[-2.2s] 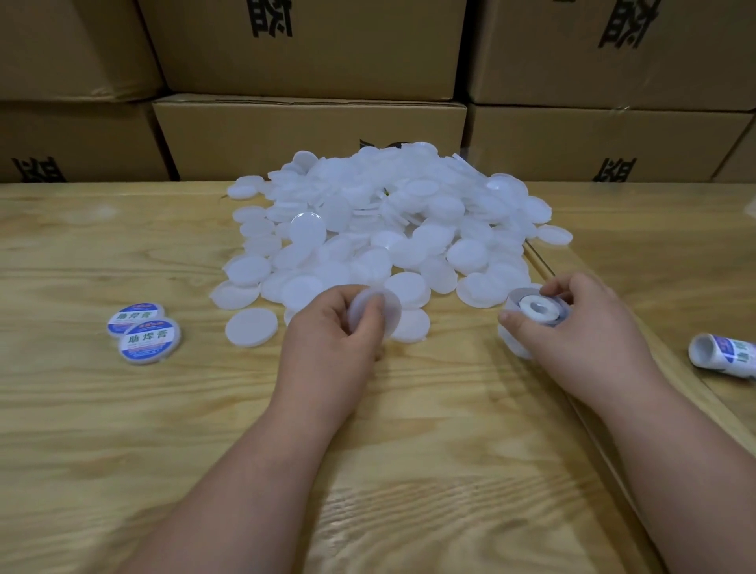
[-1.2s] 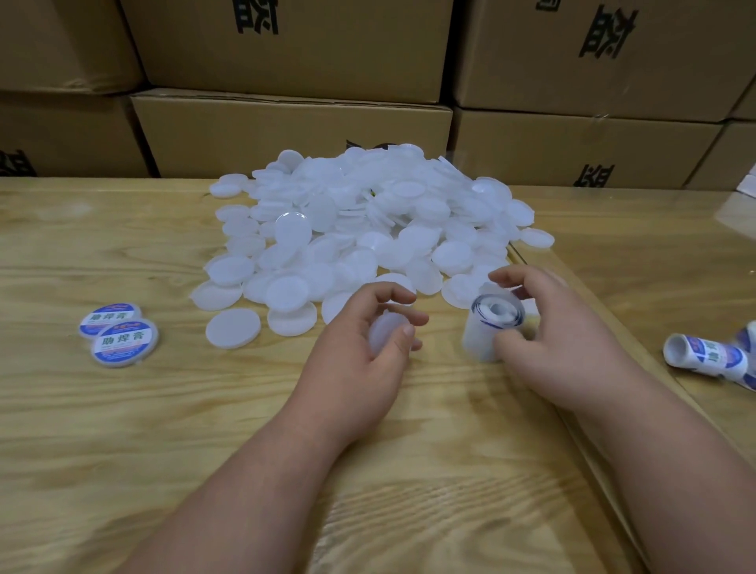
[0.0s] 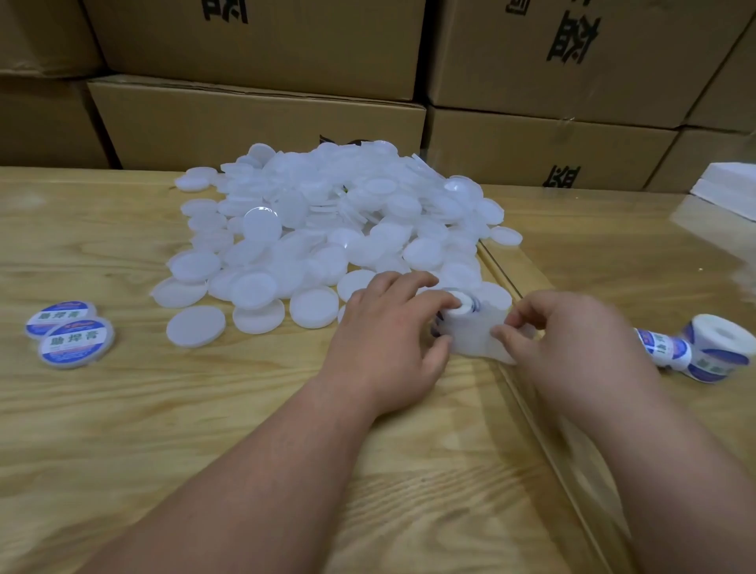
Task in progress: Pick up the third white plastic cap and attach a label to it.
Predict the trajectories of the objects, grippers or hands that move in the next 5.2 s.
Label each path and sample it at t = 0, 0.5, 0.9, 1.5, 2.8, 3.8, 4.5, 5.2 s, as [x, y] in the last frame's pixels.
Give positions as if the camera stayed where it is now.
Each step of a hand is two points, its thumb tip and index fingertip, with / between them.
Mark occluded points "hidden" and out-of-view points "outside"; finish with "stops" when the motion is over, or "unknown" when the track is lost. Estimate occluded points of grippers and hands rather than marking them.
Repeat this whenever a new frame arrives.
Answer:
white plastic cap: hidden hidden [384, 351] [384, 351] [384, 351] [384, 351] [286, 317] [300, 318]
roll of blue and white labels: [456, 317] [445, 308] [447, 312] [455, 301] [453, 308] hidden hidden [450, 302]
round blue and white label: hidden [512, 363] [462, 324] [443, 314] [391, 286] [388, 281] [379, 268] [326, 319]
left hand: [445, 338]/[453, 299] [469, 338]/[449, 293] [444, 313]/[442, 263] [446, 329]/[440, 312] [372, 278]/[383, 281] [375, 333]/[372, 311] [269, 313]/[304, 300] [310, 323]/[318, 271]
right hand: [492, 327]/[508, 336] [571, 441]/[579, 423] [457, 345]/[464, 356] [445, 339]/[439, 331] [528, 327]/[505, 314] [403, 281]/[403, 292] [401, 278]/[398, 289] [352, 318]/[357, 331]

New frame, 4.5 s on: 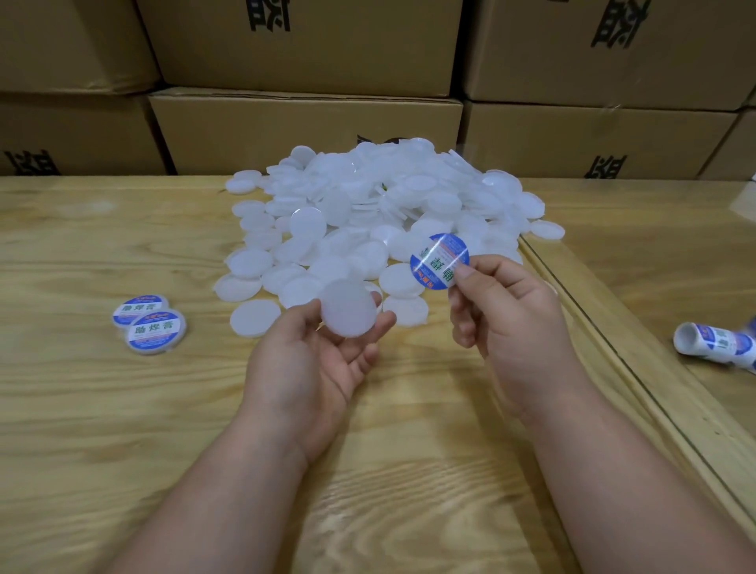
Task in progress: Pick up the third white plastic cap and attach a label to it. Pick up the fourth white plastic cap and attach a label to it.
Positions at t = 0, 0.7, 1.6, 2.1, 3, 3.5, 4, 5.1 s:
white plastic cap: [348, 308] [361, 309] [372, 316] [373, 316] [320, 298] [155, 292] [61, 365] [61, 365]
round blue and white label: [439, 262] [389, 309] [381, 314] [381, 315] [321, 298] [156, 292] [60, 364] [60, 364]
left hand: [326, 305]/[356, 294] [363, 315]/[370, 266] [371, 291]/[396, 273] [374, 292]/[397, 271] [362, 281]/[333, 262] [141, 299]/[116, 286] [158, 286]/[136, 255] [372, 319]/[367, 330]
right hand: [454, 271]/[452, 282] [406, 310]/[412, 322] [403, 317]/[400, 328] [401, 317]/[398, 330] [414, 304]/[398, 298] [416, 313]/[401, 311] [412, 311]/[399, 309] [453, 307]/[525, 252]

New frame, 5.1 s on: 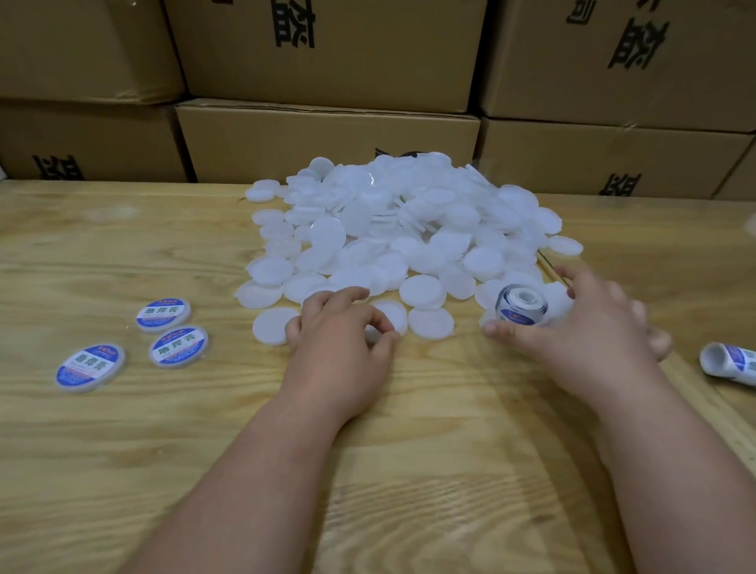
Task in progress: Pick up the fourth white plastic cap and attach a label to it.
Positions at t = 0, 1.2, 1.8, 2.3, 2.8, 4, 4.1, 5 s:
white plastic cap: [387, 317] [378, 347] [393, 324] [396, 327] [412, 331] [400, 330] [395, 327] [354, 299]
roll of blue and white labels: [521, 309] [519, 320] [514, 316] [514, 313] [500, 315] [502, 326] [502, 326] [517, 302]
round blue and white label: hidden hidden hidden hidden [502, 317] [448, 333] [449, 338] [505, 258]
left hand: [394, 330]/[390, 341] [363, 286]/[385, 263] [427, 331]/[421, 319] [426, 332]/[423, 326] [454, 338]/[459, 309] [430, 308]/[437, 325] [424, 308]/[431, 322] [336, 291]/[351, 271]
right hand: [478, 321]/[549, 267] [609, 273]/[568, 268] [574, 265]/[555, 272] [516, 374]/[501, 335] [495, 330]/[489, 284] [456, 339]/[460, 338] [458, 344]/[460, 346] [517, 275]/[521, 262]

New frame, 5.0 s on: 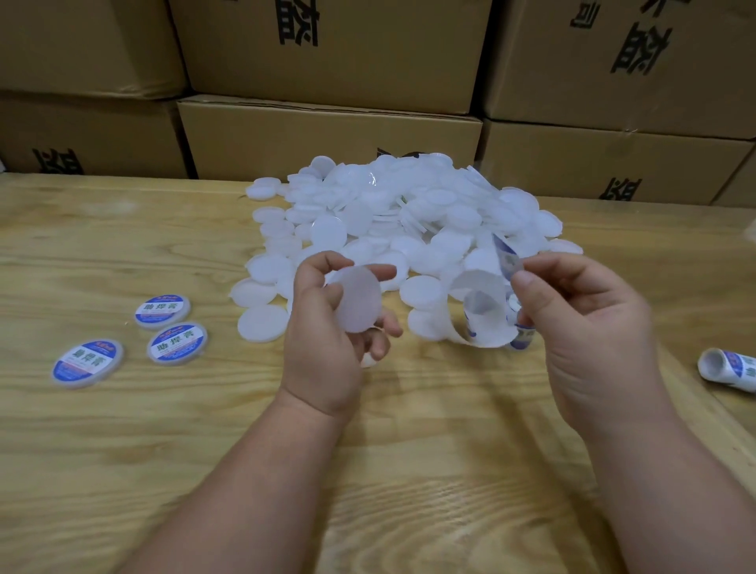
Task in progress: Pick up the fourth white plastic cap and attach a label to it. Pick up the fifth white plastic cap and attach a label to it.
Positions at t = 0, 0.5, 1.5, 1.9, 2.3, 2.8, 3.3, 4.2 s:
white plastic cap: [356, 298] [399, 314] [408, 316] [407, 316] [407, 316] [407, 316] [400, 310] [207, 306]
round blue and white label: [508, 259] [419, 307] [411, 317] [411, 318] [411, 317] [411, 317] [400, 310] [206, 306]
left hand: [337, 290]/[353, 270] [386, 305]/[420, 282] [408, 300]/[432, 282] [410, 303]/[435, 280] [421, 290]/[435, 279] [413, 285]/[436, 278] [424, 302]/[418, 277] [216, 265]/[211, 264]
right hand: [519, 277]/[523, 264] [449, 318]/[441, 309] [441, 316]/[426, 310] [440, 315]/[427, 305] [442, 316]/[428, 306] [439, 315]/[431, 313] [449, 311]/[441, 312] [615, 265]/[606, 262]

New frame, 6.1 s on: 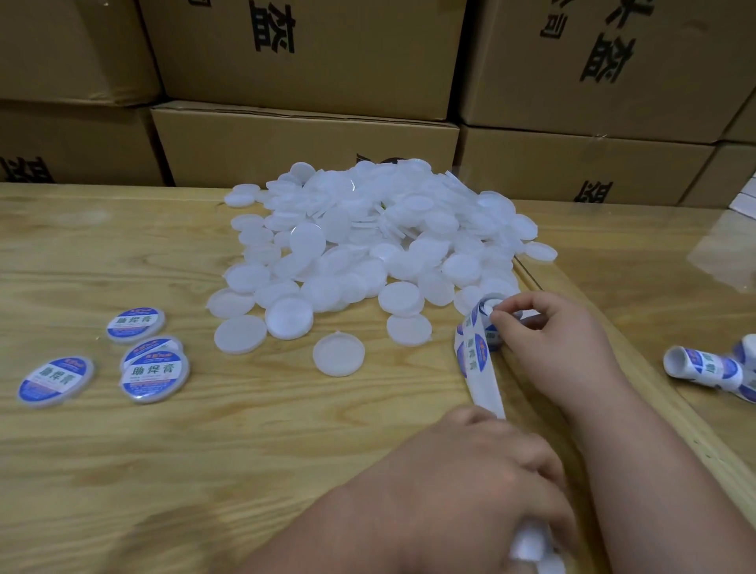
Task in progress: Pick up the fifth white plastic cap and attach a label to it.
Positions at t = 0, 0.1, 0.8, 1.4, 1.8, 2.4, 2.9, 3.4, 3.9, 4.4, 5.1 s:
white plastic cap: [339, 354] [339, 354] [339, 354] [353, 332] [407, 338] [420, 360] [415, 360] [420, 362] [379, 346] [348, 334] [367, 360]
round blue and white label: [475, 353] [479, 356] [474, 346] [486, 353] [462, 349] [453, 342] [450, 339] [457, 344] [425, 335] [401, 328] [414, 296]
right hand: [497, 311]/[497, 314] [499, 311]/[497, 312] [486, 354]/[496, 370] [508, 352]/[494, 350] [477, 339]/[469, 339] [461, 358]/[450, 343] [464, 358]/[445, 348] [461, 354]/[450, 350] [492, 354]/[471, 343] [452, 328]/[442, 319] [441, 326]/[440, 322]

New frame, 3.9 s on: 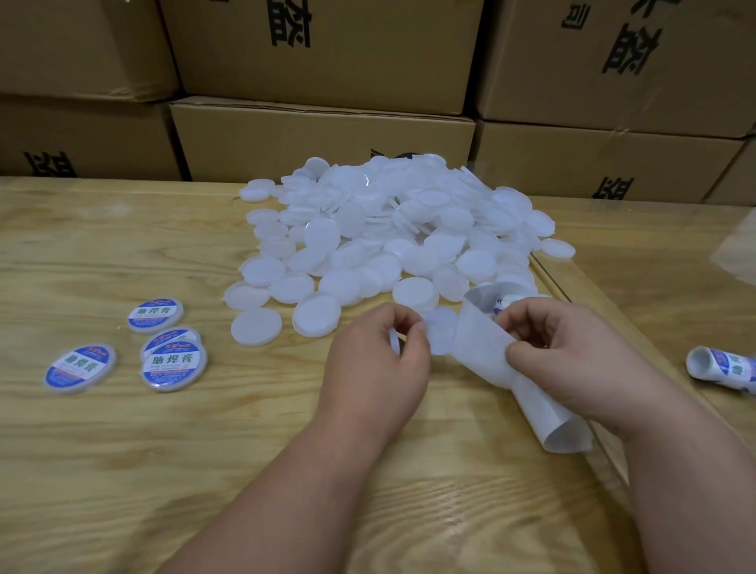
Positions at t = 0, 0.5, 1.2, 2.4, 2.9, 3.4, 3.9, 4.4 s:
white plastic cap: [395, 341] [364, 328] [383, 353] [402, 331] [402, 332] [403, 331] [401, 327] [384, 321]
roll of blue and white labels: [502, 317] [514, 305] stops
round blue and white label: [441, 330] [417, 323] [432, 290] [404, 332] [404, 332] [405, 332] [401, 327] [384, 320]
left hand: [419, 326]/[423, 335] [391, 325]/[401, 303] [390, 311]/[404, 300] [396, 316]/[417, 296] [397, 319]/[416, 296] [403, 330]/[417, 296] [410, 345]/[414, 294] [415, 322]/[391, 290]
right hand: [509, 351]/[487, 339] [469, 324]/[459, 314] [459, 321]/[458, 317] [425, 336]/[431, 313] [426, 337]/[430, 314] [425, 334]/[436, 308] [426, 331]/[437, 310] [459, 309]/[464, 306]

